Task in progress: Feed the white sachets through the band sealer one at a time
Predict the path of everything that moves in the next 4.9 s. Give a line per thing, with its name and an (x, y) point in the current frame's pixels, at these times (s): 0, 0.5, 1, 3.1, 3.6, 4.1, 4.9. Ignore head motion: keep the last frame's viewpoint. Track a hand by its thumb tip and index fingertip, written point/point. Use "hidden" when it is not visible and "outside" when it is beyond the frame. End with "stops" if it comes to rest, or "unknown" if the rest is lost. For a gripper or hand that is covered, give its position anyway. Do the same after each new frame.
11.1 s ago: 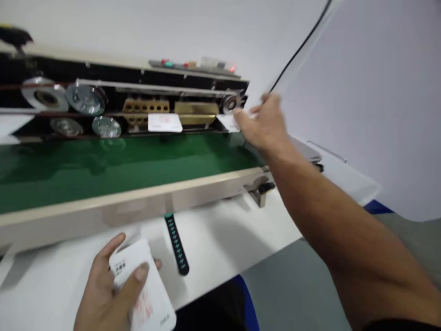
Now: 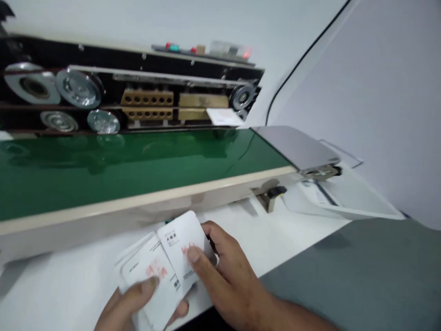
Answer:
stack of white sachets: (148, 280) (153, 277) (158, 273) hidden hidden (157, 270) (153, 269)
white sachet with red print: (186, 246) (278, 120) (243, 121) (243, 121) (243, 121) (243, 121) hidden
white sachet with red print: hidden hidden hidden (275, 115) (271, 112) outside outside
right hand: (192, 248)/(190, 237) (286, 117)/(285, 112) (249, 135)/(270, 114) (263, 113)/(265, 108) (262, 112)/(264, 108) (247, 135)/(278, 111) (186, 249)/(190, 253)

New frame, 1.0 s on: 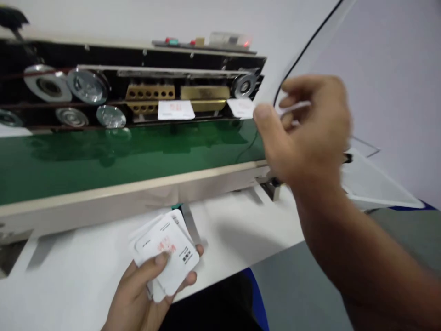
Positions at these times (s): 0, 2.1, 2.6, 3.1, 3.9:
white sachet with red print: hidden (274, 101) (271, 100) (25, 108) (25, 108)
right hand: (248, 122)/(269, 101) (265, 101)/(267, 97) (264, 101)/(266, 97) (244, 121)/(275, 96) (190, 231)/(194, 235)

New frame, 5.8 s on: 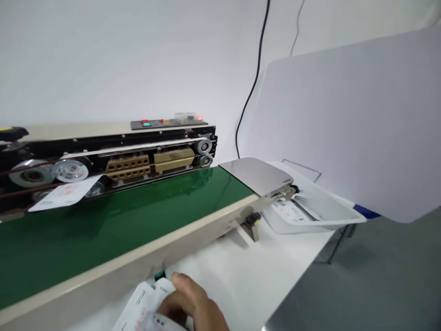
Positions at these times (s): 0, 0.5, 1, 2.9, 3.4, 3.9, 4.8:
stack of white sachets: hidden hidden (148, 328) hidden outside outside hidden
white sachet with red print: (162, 323) (225, 161) (197, 161) (197, 161) (197, 161) (197, 161) hidden
white sachet with red print: hidden hidden hidden (223, 159) (193, 171) stops
right hand: outside/(169, 274) (223, 156)/(221, 157) (204, 159)/(216, 147) (221, 157)/(221, 157) (201, 179)/(208, 164) (175, 302)/(173, 288) (199, 267)/(203, 235)

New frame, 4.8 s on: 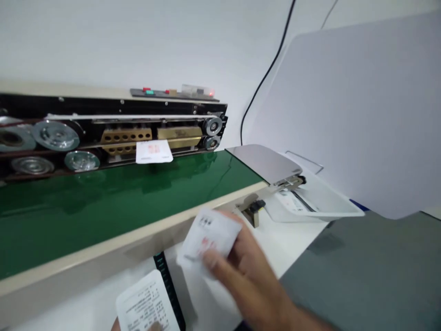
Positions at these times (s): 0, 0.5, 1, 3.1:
white sachet with red print: (210, 239) (237, 139) (205, 142) (205, 142)
right hand: (209, 252)/(212, 220) (237, 140)/(240, 133) (216, 136)/(227, 126) unknown

